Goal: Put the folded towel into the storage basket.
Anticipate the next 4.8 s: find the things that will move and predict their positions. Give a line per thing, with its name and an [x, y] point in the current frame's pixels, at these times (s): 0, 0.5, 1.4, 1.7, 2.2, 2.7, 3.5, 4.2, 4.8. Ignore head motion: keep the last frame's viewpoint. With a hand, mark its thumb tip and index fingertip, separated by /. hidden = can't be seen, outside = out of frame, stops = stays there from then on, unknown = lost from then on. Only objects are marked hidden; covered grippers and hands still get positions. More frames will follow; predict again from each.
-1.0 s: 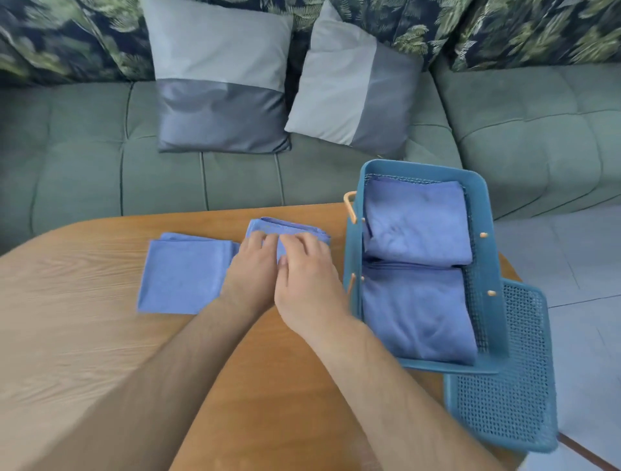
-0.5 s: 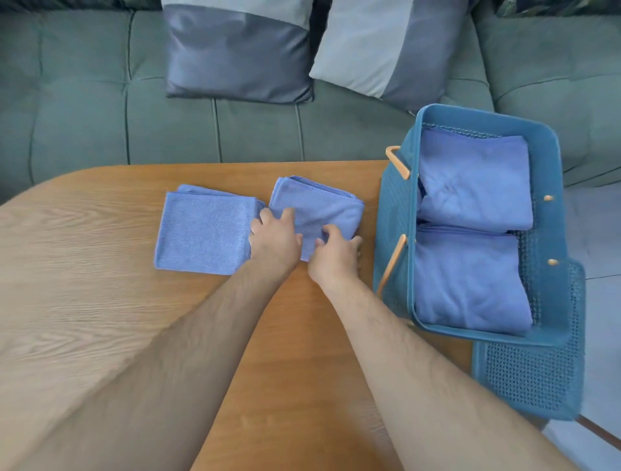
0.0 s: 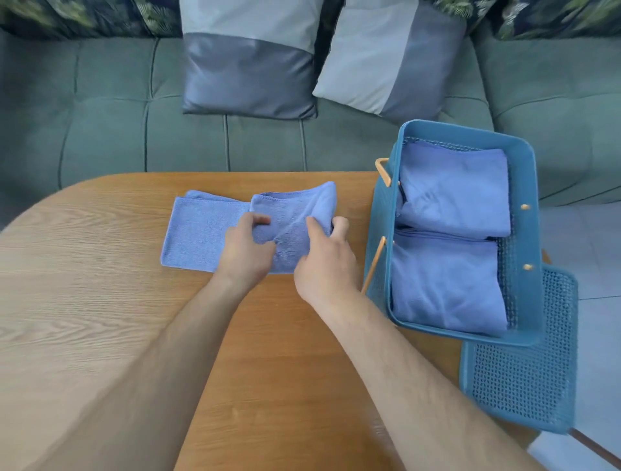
folded blue towel: [293, 228] [464, 252] [441, 278] [445, 277] [456, 282] stops
folded blue towel: [204, 232] [204, 232] [204, 232] [204, 232] [204, 232] [217, 230] [220, 255] [462, 176] [444, 191]
left hand: [265, 245]/[268, 222] [418, 268]/[419, 228] [418, 299]/[433, 238] [433, 293]/[439, 236] [303, 247]/[298, 228] [201, 241]/[187, 213] [198, 267]/[199, 245] [451, 198]/[441, 153] [441, 199]/[433, 168]
right hand: [309, 258]/[310, 218] [466, 285]/[480, 243] [424, 295]/[444, 241] [429, 294]/[447, 240] [315, 248]/[315, 227] [222, 251]/[235, 229] [238, 262]/[238, 226] [487, 203]/[499, 156] [448, 195]/[455, 164]

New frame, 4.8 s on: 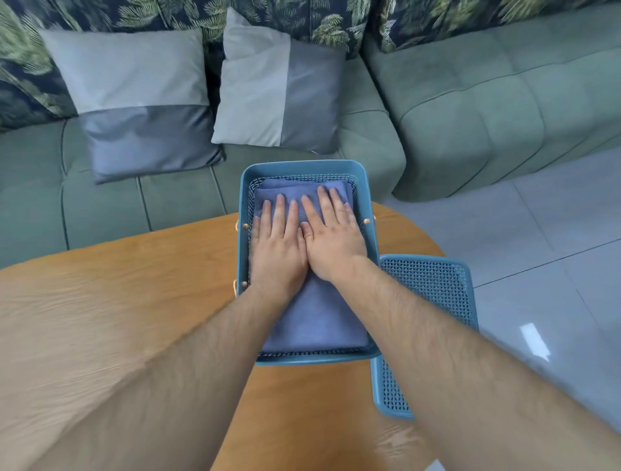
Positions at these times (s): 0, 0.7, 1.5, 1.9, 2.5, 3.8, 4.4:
blue perforated basket lid: [427, 316] [427, 316] [419, 326] [428, 339] [464, 271] [308, 257] [309, 264]
left hand: [298, 228]/[289, 200] [295, 231]/[285, 204] [418, 368]/[394, 324] [420, 361]/[395, 317] [451, 300]/[414, 245] [287, 245]/[257, 215] [285, 174]/[276, 154]
right hand: [306, 222]/[309, 192] [302, 222]/[305, 194] [434, 365]/[471, 331] [427, 386]/[477, 351] [483, 339]/[544, 274] [332, 245]/[354, 210] [352, 157]/[348, 173]

